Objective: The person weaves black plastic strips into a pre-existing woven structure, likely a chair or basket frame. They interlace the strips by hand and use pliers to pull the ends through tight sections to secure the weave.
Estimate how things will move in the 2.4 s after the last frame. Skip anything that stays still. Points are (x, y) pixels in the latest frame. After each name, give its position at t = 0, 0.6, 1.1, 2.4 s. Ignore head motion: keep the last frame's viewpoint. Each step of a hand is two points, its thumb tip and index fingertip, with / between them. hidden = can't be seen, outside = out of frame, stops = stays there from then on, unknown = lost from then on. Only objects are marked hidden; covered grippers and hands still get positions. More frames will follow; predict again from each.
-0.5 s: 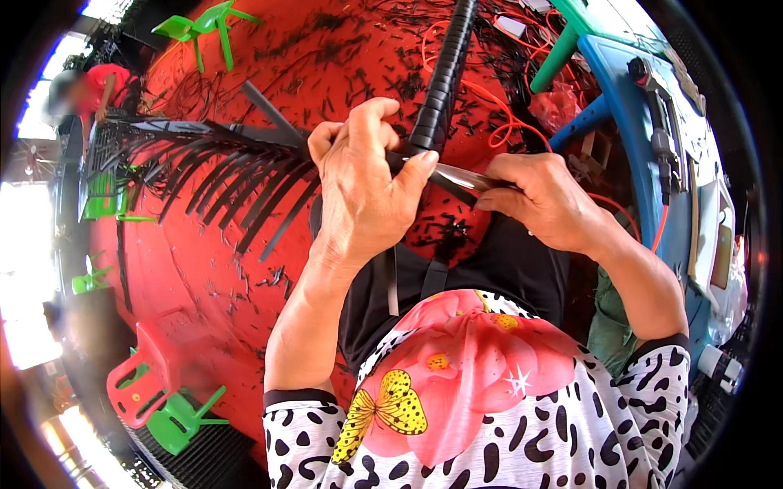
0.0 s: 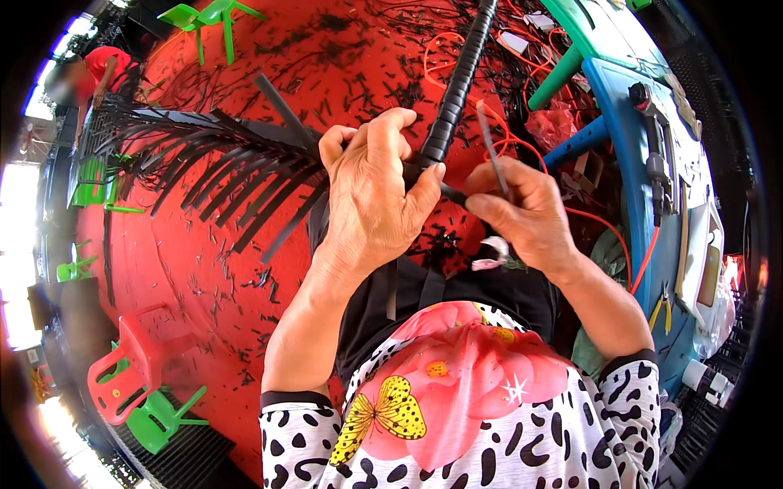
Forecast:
black woven wicker frame: (438, 141) (436, 147) (433, 149) (439, 120)
slim metal weaving tool: (492, 153) (475, 155) (472, 149) (403, 116)
black plastic weaving strip: (453, 194) (443, 189) (438, 183) (394, 164)
left hand: (442, 169)/(406, 117) (423, 197)/(419, 148) (411, 186)/(408, 166) (378, 168)/(371, 167)
right hand: (466, 205)/(470, 197) (453, 199)/(447, 199) (447, 188)/(442, 191) (417, 171)/(421, 169)

